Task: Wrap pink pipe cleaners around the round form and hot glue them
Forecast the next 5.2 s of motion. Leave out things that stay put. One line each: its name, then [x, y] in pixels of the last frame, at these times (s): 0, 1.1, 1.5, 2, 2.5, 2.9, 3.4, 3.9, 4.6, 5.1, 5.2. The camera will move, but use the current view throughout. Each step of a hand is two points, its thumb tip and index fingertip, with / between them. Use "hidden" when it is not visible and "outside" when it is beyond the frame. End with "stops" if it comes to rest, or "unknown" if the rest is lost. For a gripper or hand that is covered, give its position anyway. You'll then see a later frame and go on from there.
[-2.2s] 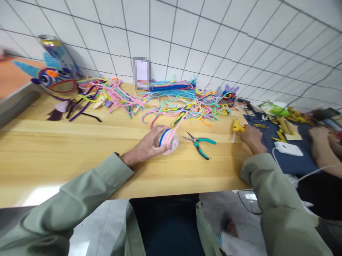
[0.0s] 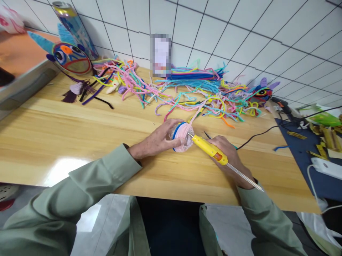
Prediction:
yellow hot glue gun: [210, 149] [208, 150] [207, 153] [207, 153] [208, 152] [208, 154] [207, 153] [208, 152] [207, 149] [250, 131] [259, 135]
right hand: [207, 152]/[201, 143] [205, 152]/[199, 144] [204, 154]/[197, 147] [205, 154]/[199, 146] [205, 153]/[200, 145] [205, 155]/[199, 147] [203, 153]/[199, 146] [204, 155]/[200, 146] [204, 152]/[200, 145] [245, 139]/[247, 129] [255, 141]/[254, 134]

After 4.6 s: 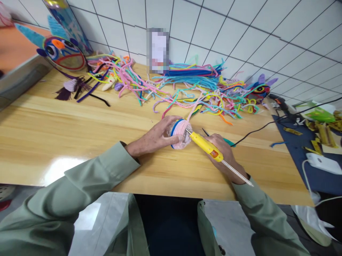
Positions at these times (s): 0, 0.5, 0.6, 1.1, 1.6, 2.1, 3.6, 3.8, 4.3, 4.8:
yellow hot glue gun: [206, 146] [250, 128] [258, 132] [260, 136] stops
left hand: [185, 137]/[185, 121] [184, 139]/[182, 121] [184, 140]/[182, 122] [186, 144]/[189, 125] [187, 146]/[189, 126] [187, 146]/[189, 126] [185, 139]/[186, 125] stops
right hand: [203, 149]/[199, 142] [244, 136]/[246, 126] [254, 137]/[253, 131] [233, 132]/[231, 127] [187, 131]/[191, 128] [188, 132]/[194, 132] [188, 143]/[188, 138] [187, 143]/[184, 137] stops

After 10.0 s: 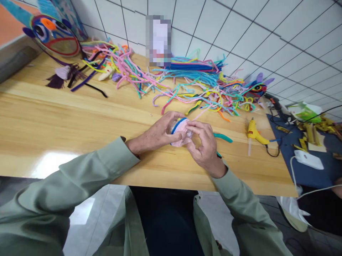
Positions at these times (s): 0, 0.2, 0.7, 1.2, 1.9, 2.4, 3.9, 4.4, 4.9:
left hand: [185, 135]/[185, 120] [183, 132]/[185, 120] [186, 136]/[185, 119] [186, 138]/[185, 121] [185, 139]/[186, 120] [185, 136]/[184, 120] [184, 138]/[184, 121] [185, 141]/[185, 123] [187, 142]/[187, 123]
right hand: [186, 137]/[184, 128] [188, 137]/[184, 127] [187, 137]/[184, 128] [182, 139]/[184, 128] [183, 140]/[184, 129] [182, 140]/[182, 129] [189, 139]/[186, 130] [193, 133]/[191, 130] [192, 131]/[191, 131]

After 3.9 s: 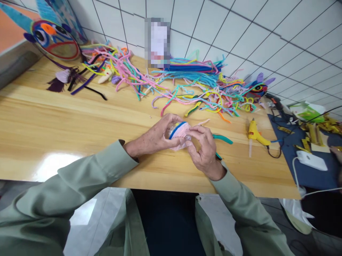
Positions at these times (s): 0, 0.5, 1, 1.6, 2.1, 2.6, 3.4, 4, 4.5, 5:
left hand: [183, 140]/[183, 123] [185, 143]/[185, 125] [186, 144]/[186, 125] [184, 137]/[185, 125] [184, 137]/[183, 124] [184, 135]/[181, 124] [182, 132]/[178, 123] [181, 135]/[182, 121] stops
right hand: [188, 141]/[186, 133] [193, 135]/[190, 133] [191, 133]/[190, 133] [190, 133]/[190, 134] [188, 134]/[186, 133] [187, 139]/[183, 131] [182, 141]/[182, 129] [185, 140]/[183, 128] stops

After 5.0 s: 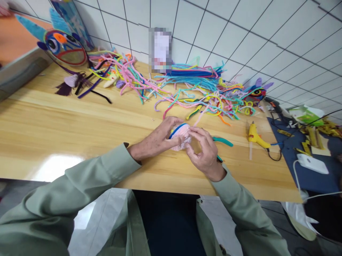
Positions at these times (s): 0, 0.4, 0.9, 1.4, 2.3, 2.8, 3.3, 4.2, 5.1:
yellow hot glue gun: [255, 136] [255, 136] [255, 136] [255, 136] [255, 136] [255, 136] [255, 136] [251, 126] [204, 144]
left hand: [183, 138]/[184, 124] [185, 138]/[185, 124] [184, 142]/[186, 125] [184, 140]/[187, 125] [182, 136]/[186, 124] [183, 137]/[185, 124] [181, 136]/[181, 123] [180, 133]/[181, 120] [180, 129]/[181, 119]
right hand: [187, 143]/[186, 131] [187, 143]/[185, 130] [187, 143]/[184, 131] [188, 143]/[185, 130] [188, 143]/[184, 130] [187, 143]/[185, 130] [209, 144]/[210, 130] [248, 132]/[246, 126] [202, 146]/[196, 138]

